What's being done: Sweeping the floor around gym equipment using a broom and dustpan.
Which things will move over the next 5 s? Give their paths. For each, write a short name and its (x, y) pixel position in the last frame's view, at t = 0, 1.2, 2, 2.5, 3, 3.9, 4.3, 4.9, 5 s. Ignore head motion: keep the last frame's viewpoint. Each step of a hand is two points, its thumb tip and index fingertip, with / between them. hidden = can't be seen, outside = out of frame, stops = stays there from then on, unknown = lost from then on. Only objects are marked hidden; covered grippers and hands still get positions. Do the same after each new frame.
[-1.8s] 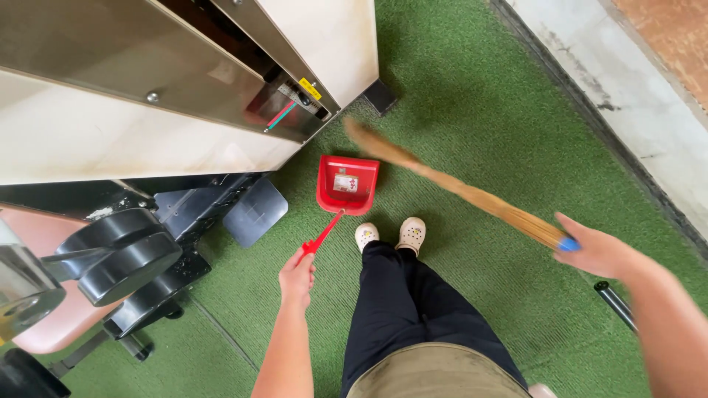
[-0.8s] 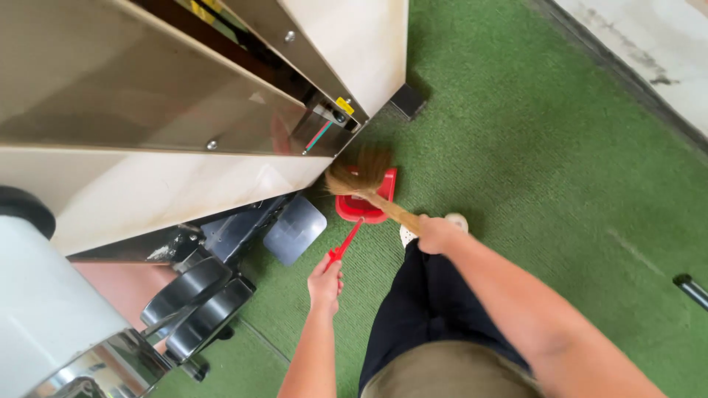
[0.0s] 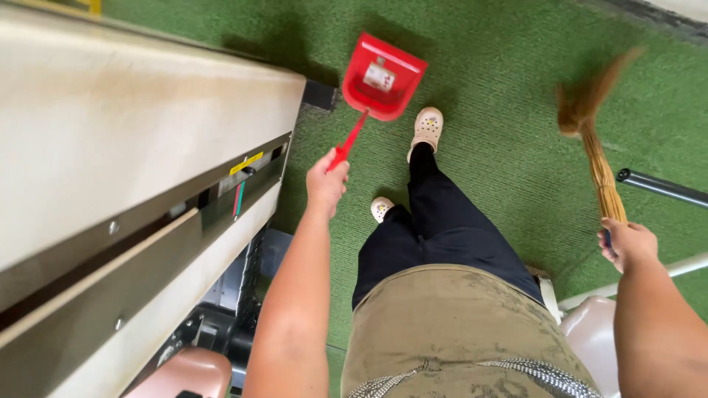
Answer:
red long-handled dustpan: (379, 85) outside outside outside outside (589, 84) (603, 95) (607, 74) (612, 68)
straw broom with blue handle tip: (590, 138) (563, 110) (396, 2) (534, 18) outside (440, 284) (516, 215) (523, 192) (511, 221)
left hand: (347, 163)/(336, 147) (312, 15)/outside outside outside outside (523, 76)/(531, 66) (557, 112)/(561, 94) (569, 58)/(563, 55) (567, 21)/(574, 17)
right hand: (604, 219)/(605, 222) (619, 226)/(623, 223) (433, 98)/(453, 84) (525, 86)/(542, 88) (414, 93)/(430, 74) (407, 301)/(401, 302) (491, 222)/(484, 225) (478, 283)/(482, 287) (456, 306)/(459, 307)

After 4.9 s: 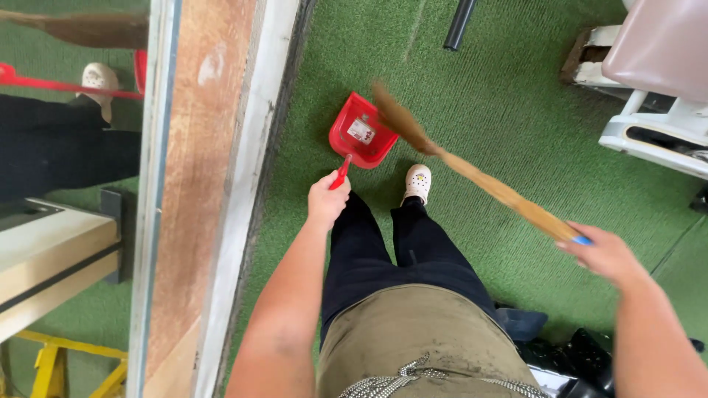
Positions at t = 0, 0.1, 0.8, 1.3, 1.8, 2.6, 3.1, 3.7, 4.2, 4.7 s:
red long-handled dustpan: (361, 137) (356, 135) (290, 149) (289, 114) (304, 74) (297, 74) (290, 111) (267, 184) (265, 195) (271, 174)
straw broom with blue handle tip: (465, 169) (496, 171) (338, 159) (400, 43) outside outside (321, 97) (354, 10) (303, 176) (373, 40)
left hand: (349, 182)/(346, 173) (324, 193)/(320, 175) (287, 194)/(282, 177) (287, 166)/(275, 153) (315, 115)/(303, 111) (320, 118)/(308, 114) (315, 160)/(307, 151) (290, 250)/(281, 240) (288, 238)/(277, 230) (290, 237)/(279, 229)
right hand: (558, 246)/(568, 224) (584, 266)/(591, 246) (373, 210)/(381, 196) (495, 125)/(519, 84) outside outside (400, 102)/(391, 81) (413, 37)/(422, 23) (370, 171)/(364, 151) (428, 82)/(439, 59)

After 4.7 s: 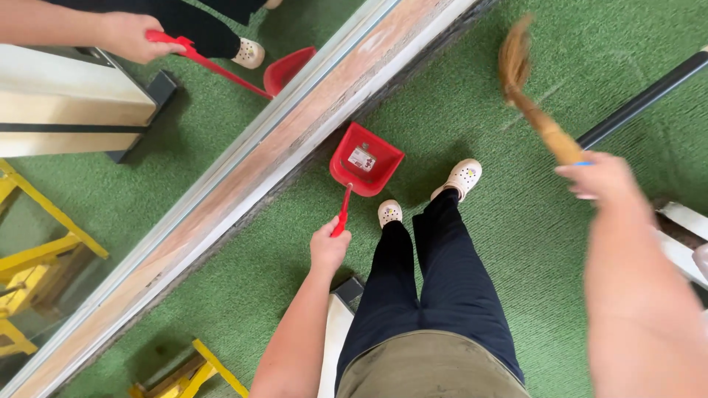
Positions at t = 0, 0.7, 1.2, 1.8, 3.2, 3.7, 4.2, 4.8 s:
red long-handled dustpan: (363, 166) (435, 100) (535, 25) outside outside outside outside outside
straw broom with blue handle tip: (529, 109) (594, 95) (697, 27) (673, 49) outside outside outside outside
left hand: (346, 233)/(336, 218) (394, 176)/(383, 159) (531, 101)/(513, 85) (509, 65)/(495, 50) outside outside outside outside
right hand: (558, 176)/(575, 162) outside (681, 99)/(704, 91) outside outside outside outside outside

